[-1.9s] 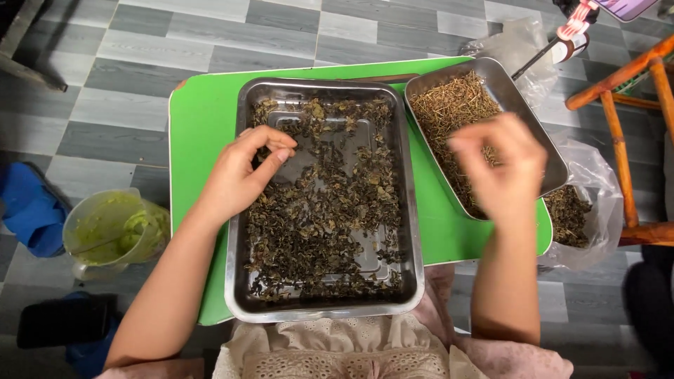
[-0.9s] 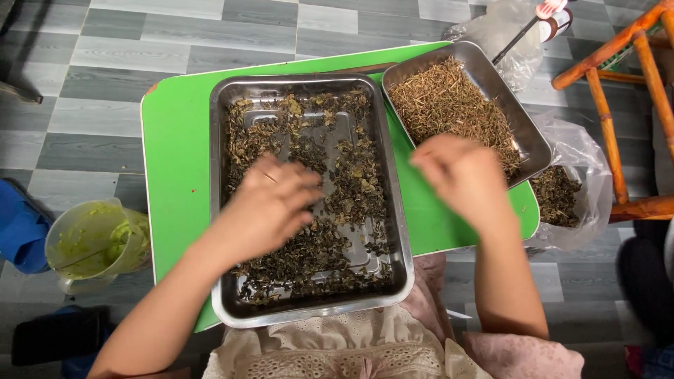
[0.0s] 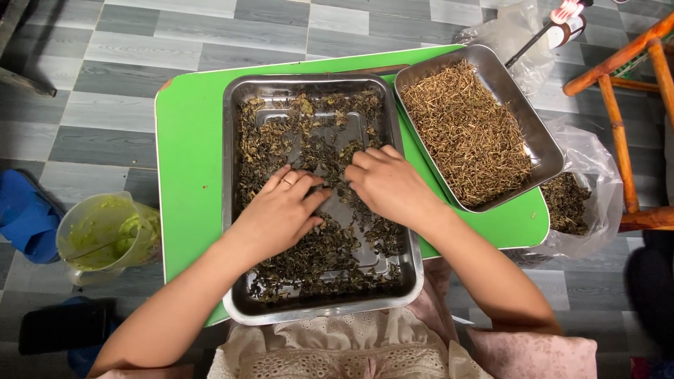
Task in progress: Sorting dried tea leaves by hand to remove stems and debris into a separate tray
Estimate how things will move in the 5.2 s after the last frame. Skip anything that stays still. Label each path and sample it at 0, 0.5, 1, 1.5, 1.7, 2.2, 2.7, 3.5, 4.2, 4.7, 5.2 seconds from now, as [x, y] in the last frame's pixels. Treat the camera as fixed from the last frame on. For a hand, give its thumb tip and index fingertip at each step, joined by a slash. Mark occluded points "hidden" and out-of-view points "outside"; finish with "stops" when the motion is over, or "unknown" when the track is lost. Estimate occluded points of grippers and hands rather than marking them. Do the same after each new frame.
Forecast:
loose dark dried tea leaves: [319, 205] [318, 205] [318, 208] [326, 209] [328, 210] [342, 214] [342, 214] [342, 214] [342, 214] [342, 214] [331, 209]
left hand: [321, 220]/[324, 198] [304, 199]/[299, 188] [286, 190]/[283, 177] [294, 189]/[293, 178] [298, 191]/[297, 178] [309, 196]/[313, 192] [312, 195]/[315, 193] [315, 194]/[318, 197] [302, 184]/[303, 182] [304, 185]/[305, 185] [289, 175]/[298, 169]
right hand: [354, 183]/[349, 180] [357, 178]/[349, 177] [322, 175]/[316, 176] [325, 176]/[326, 181] [326, 176]/[326, 178] [317, 185]/[324, 192] [323, 190]/[328, 195] [323, 195]/[328, 197] [471, 147]/[472, 139] [448, 147]/[451, 147] [319, 286]/[286, 276]

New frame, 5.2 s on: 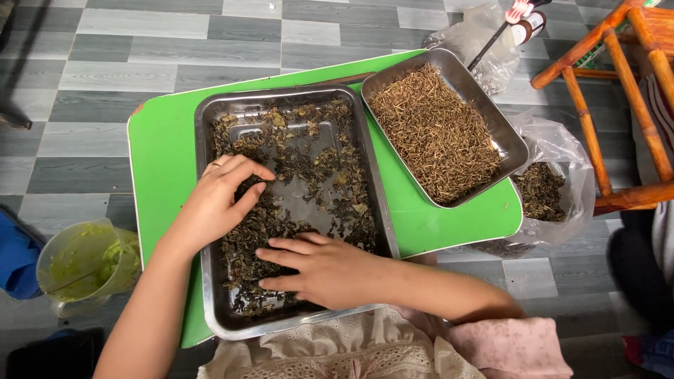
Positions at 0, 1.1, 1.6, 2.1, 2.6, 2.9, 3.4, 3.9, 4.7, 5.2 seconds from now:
loose dark dried tea leaves: [293, 216] [277, 212] [290, 208] [290, 208] [295, 209] [291, 209] [296, 211] [296, 211] [290, 207] [295, 214]
left hand: [263, 187]/[271, 180] [259, 197]/[261, 185] [251, 189]/[251, 178] [276, 206]/[278, 195] [268, 205]/[266, 190] [273, 215]/[272, 193] [280, 215]/[286, 207] [284, 210]/[287, 209] [265, 190]/[275, 187] [280, 201]/[283, 188]
right hand: [299, 293]/[266, 287] [304, 215]/[299, 216] [364, 177]/[361, 171] [382, 198]/[375, 193] [329, 207]/[314, 184] [314, 277]/[289, 222] [326, 234]/[312, 237] [318, 236]/[308, 233] [301, 225]/[293, 222] [293, 204]/[290, 190]

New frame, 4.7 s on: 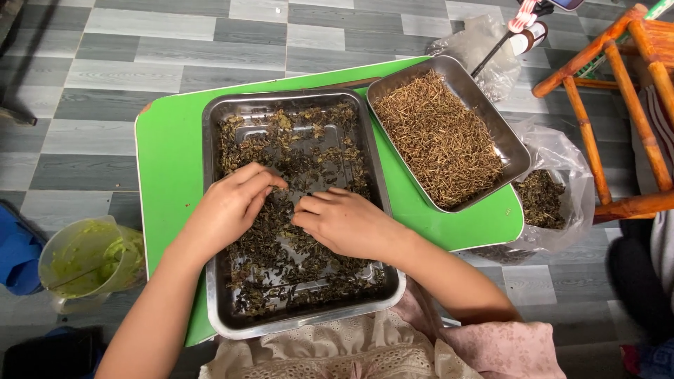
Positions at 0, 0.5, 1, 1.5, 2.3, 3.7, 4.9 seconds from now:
left hand: [270, 191]/[281, 188] [285, 202]/[288, 189] [284, 199]/[290, 186] [283, 198]/[287, 190] [283, 195]/[284, 193] [282, 193]/[288, 187] [274, 190]/[282, 185]
right hand: [305, 226]/[298, 223] [298, 205]/[296, 191] [295, 198]/[296, 194] stops

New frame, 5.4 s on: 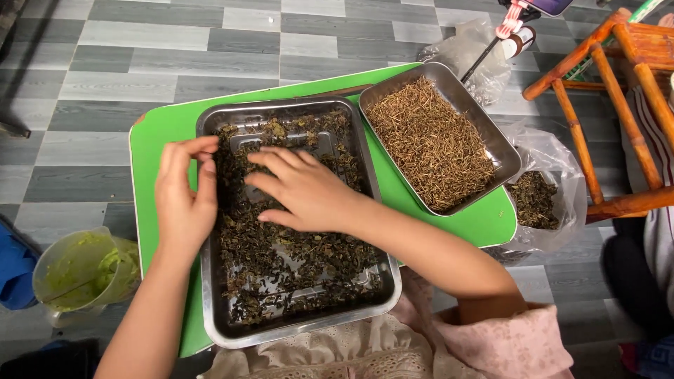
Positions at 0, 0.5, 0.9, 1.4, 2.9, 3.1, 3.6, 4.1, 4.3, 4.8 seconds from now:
loose dark dried tea leaves: [295, 226] [294, 211] [293, 220] [294, 221] stops
left hand: [209, 163]/[218, 141] [208, 160]/[212, 143] [218, 162]/[222, 147] [230, 168]/[237, 155] [236, 171]/[243, 158] stops
right hand: [259, 219]/[248, 184] [274, 271]/[246, 254] [305, 206]/[284, 205] [299, 204]/[289, 194] [303, 203]/[298, 196] [301, 207]/[302, 201] [296, 209]/[300, 202] [294, 214]/[285, 202] [272, 237]/[244, 223] [251, 344]/[216, 342]

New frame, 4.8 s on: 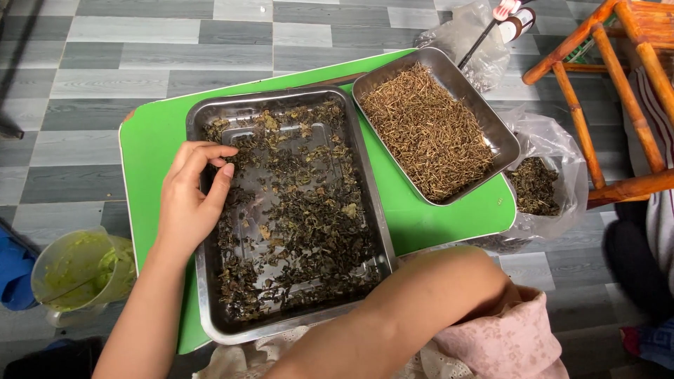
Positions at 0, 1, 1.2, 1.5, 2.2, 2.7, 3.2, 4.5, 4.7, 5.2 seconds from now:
left hand: [226, 166]/[234, 153] [206, 160]/[212, 147] [199, 160]/[205, 148] [200, 159]/[206, 148] [224, 171]/[227, 154] [253, 193]/[258, 178] [269, 212]/[273, 206] [277, 211]/[277, 209] stops
right hand: [243, 344]/[206, 343] [259, 178]/[256, 155] [233, 184]/[234, 133] [246, 279]/[216, 222] [332, 176]/[318, 178] [314, 206]/[306, 204] [298, 205]/[301, 209] [288, 204]/[295, 206] [285, 207]/[292, 209] [282, 208]/[288, 206]

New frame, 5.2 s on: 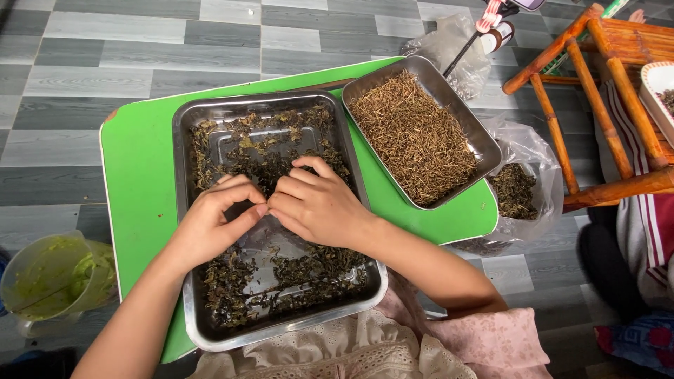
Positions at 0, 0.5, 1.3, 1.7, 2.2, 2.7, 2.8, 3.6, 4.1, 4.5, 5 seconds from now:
loose dark dried tea leaves: [279, 219] [279, 219] [281, 209] [282, 202] stops
left hand: [262, 208]/[264, 214] [251, 213]/[253, 215] [263, 257]/[259, 250] [291, 262]/[289, 260] [301, 258]/[293, 249] [302, 262]/[303, 244] [302, 263]/[303, 245] [304, 263]/[304, 250] [302, 258]/[307, 242] [302, 261]/[313, 236] [301, 256]/[313, 237]
right hand: [271, 208]/[277, 206] [422, 154]/[426, 138] [388, 213]/[381, 206] [325, 252]/[320, 239] [315, 252]/[312, 241] [309, 259]/[310, 252] [308, 260]/[309, 253] [308, 260]/[309, 255] [338, 242]/[341, 235] [311, 259]/[313, 250] [359, 226]/[361, 227]

